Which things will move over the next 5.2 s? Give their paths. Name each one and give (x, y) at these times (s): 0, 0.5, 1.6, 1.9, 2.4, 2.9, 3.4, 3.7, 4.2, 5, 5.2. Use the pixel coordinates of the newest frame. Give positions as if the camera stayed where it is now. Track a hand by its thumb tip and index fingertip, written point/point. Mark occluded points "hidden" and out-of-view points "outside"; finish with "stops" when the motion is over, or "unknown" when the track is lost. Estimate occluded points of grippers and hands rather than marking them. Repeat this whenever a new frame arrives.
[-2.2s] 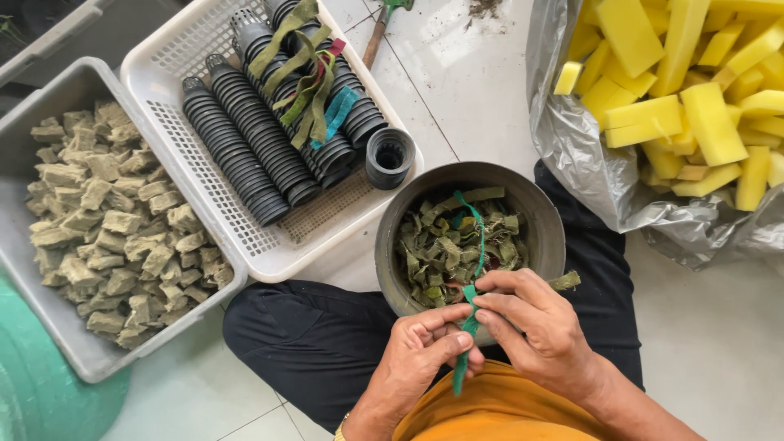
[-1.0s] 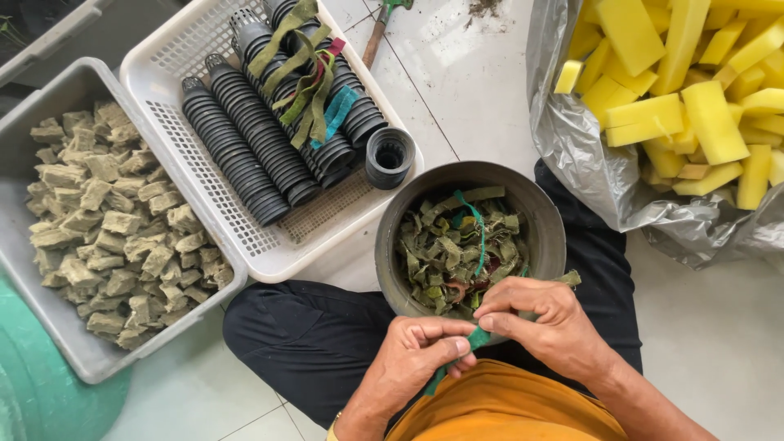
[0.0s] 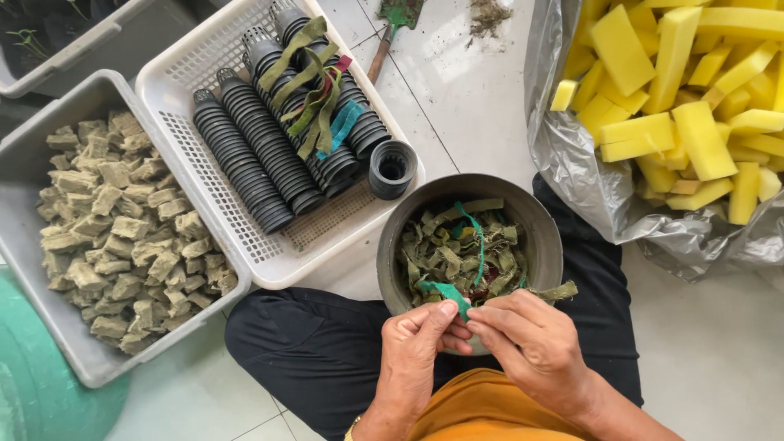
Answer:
teal green fabric strip: (462, 305) (475, 303) (478, 340) (475, 349) (470, 347) (310, 150) (341, 96) (318, 109) (280, 71) stops
thin teal fabric strip: (480, 238) (480, 238) (480, 238) (480, 238) (480, 238) (480, 238) (480, 238) (480, 238) (480, 238) (489, 255) (495, 261)
left hand: (450, 306)/(465, 305) (467, 328)/(466, 305) (477, 350)/(478, 338) (478, 354)/(482, 341) (468, 353)/(476, 328) (309, 163)/(304, 141) (336, 127)/(337, 114) (307, 107)/(312, 99) (309, 164)/(307, 169) (435, 305)/(431, 290) (460, 297)/(464, 288)
right hand: (478, 325)/(478, 310) (478, 327)/(481, 317) (503, 311)/(502, 303) (487, 332)/(483, 320) (484, 320)/(486, 312) (490, 300)/(490, 299) (493, 295)/(496, 291) (495, 298)/(498, 292) (510, 276)/(509, 262) (500, 280)/(493, 280) (512, 296)/(499, 293)

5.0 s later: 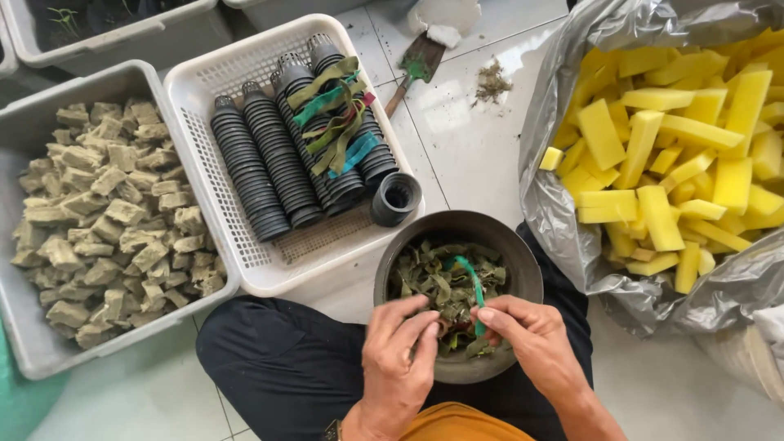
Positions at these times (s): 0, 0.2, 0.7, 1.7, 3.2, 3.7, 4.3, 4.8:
thin teal fabric strip: (478, 290) (483, 297) (463, 345) (465, 339) stops
olive green fabric strip: hidden hidden hidden (460, 326) (482, 302) (474, 313) (464, 313) (466, 305)
left hand: (429, 327)/(428, 313) (451, 325)/(454, 317) (453, 350)/(455, 338) (440, 305)/(445, 312) (442, 323)/(437, 308) (456, 322)/(460, 318) (432, 298)/(441, 298) (454, 309)/(461, 304)
right hand: (486, 314)/(479, 315) (496, 330)/(484, 327) (484, 325)/(482, 314) (477, 337)/(475, 340) (514, 316)/(516, 305) (495, 321)/(493, 311) (481, 319)/(485, 311) (472, 317)/(475, 303)

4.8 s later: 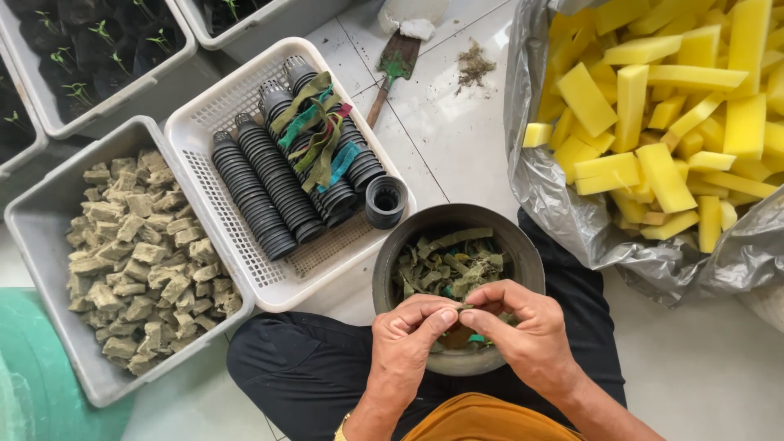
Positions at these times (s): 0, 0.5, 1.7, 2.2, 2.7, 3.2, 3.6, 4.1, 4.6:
olive green fabric strip: (461, 309) (442, 310) (457, 332) (456, 347) (454, 354) (438, 367) (447, 354) (437, 321) (452, 320)
left hand: (447, 314)/(454, 308) (408, 300)/(419, 295) (451, 328)/(449, 305) (454, 341)/(462, 318) (449, 354)/(459, 326) (457, 340)/(459, 334) (461, 331)/(467, 323) (433, 332)/(427, 311) (442, 328)/(455, 324)
right hand: (468, 320)/(470, 306) (489, 318)/(484, 293) (490, 276)/(489, 277) (470, 286)/(472, 283) (474, 288)/(475, 288) (494, 290)/(488, 282) (521, 277)/(512, 283) (486, 300)/(489, 294) (478, 318)/(481, 310)

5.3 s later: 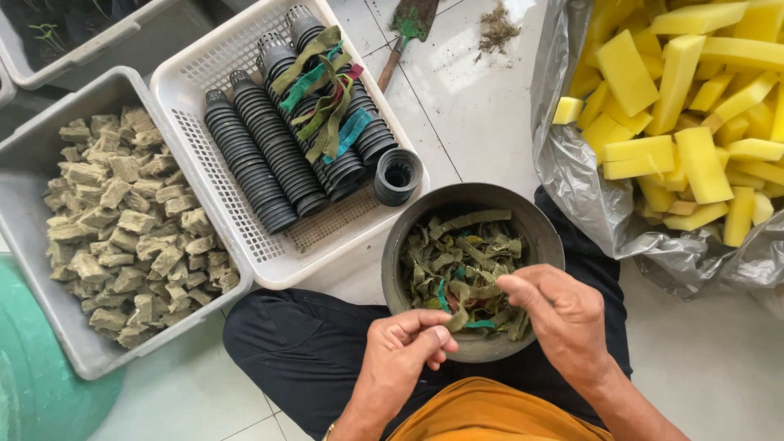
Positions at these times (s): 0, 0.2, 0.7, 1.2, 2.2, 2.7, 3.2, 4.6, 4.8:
left hand: (440, 331)/(452, 324) (444, 331)/(457, 319) (455, 331)/(458, 327) (448, 328)/(451, 321) (457, 334)/(459, 328) (446, 334)/(450, 327) (429, 340)/(433, 336) (440, 311)/(455, 313) (447, 315)/(458, 319)
right hand: (505, 287)/(505, 282) (477, 320)/(476, 300) (481, 310)/(484, 293) (516, 280)/(505, 285) (474, 321)/(476, 310) (475, 320)/(478, 311) (498, 299)/(496, 291) (468, 326)/(467, 311) (462, 328)/(463, 309)

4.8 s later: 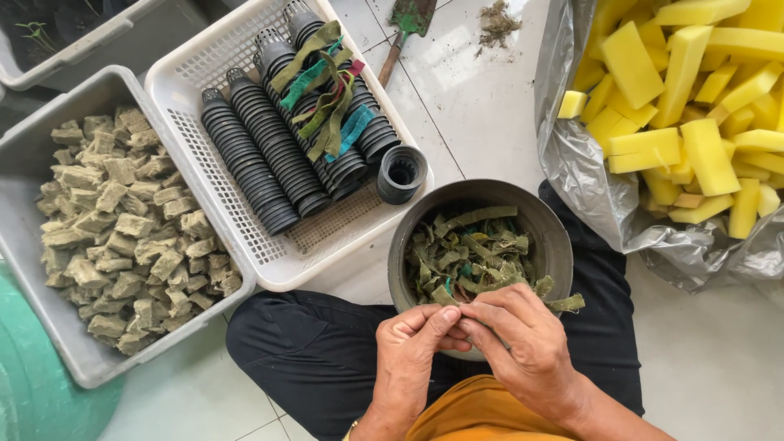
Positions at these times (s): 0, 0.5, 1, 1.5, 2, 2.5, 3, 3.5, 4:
olive green fabric strip: (458, 310) (459, 310) (468, 319) (475, 329) (475, 332) (485, 342) (469, 314) stops
left hand: (451, 310)/(461, 313) (439, 307)/(454, 313) (459, 324)/(464, 322) (455, 319)/(464, 316) (460, 323)/(467, 329) (479, 336)/(485, 341) (468, 317)/(475, 315) (450, 307)/(457, 309) (464, 318)/(463, 320)
right hand: (467, 323)/(468, 304) (498, 296)/(504, 289) (489, 315)/(489, 314) (478, 323)/(478, 305) (508, 290)/(504, 292) (499, 280)/(496, 277) (479, 326)/(480, 316) (488, 322)/(492, 303) (507, 303)/(507, 299)

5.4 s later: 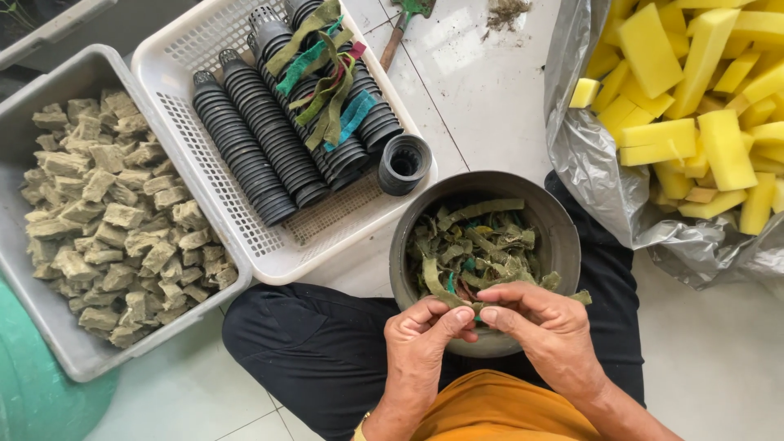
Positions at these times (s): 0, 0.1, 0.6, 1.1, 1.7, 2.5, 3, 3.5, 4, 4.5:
olive green fabric strip: (472, 309) (472, 310) (470, 301) (466, 305) (469, 308) (469, 313) (478, 317) (470, 293) (364, 168) (298, 32)
left hand: (463, 312)/(465, 311) (464, 313)/(466, 316) (458, 302)/(458, 307) (457, 309)/(463, 308) (452, 311)/(457, 304) (462, 317)/(466, 313) (480, 353)/(480, 346) (437, 334)/(443, 327) (331, 204)/(335, 200) (250, 64)/(256, 62)
right hand: (493, 314)/(485, 296) (491, 313)/(486, 300) (484, 312)/(488, 297) (487, 310)/(486, 292) (485, 319)/(479, 289) (485, 314)/(485, 304) (492, 296)/(487, 293) (500, 267)/(492, 258) (400, 129)/(400, 118) outside

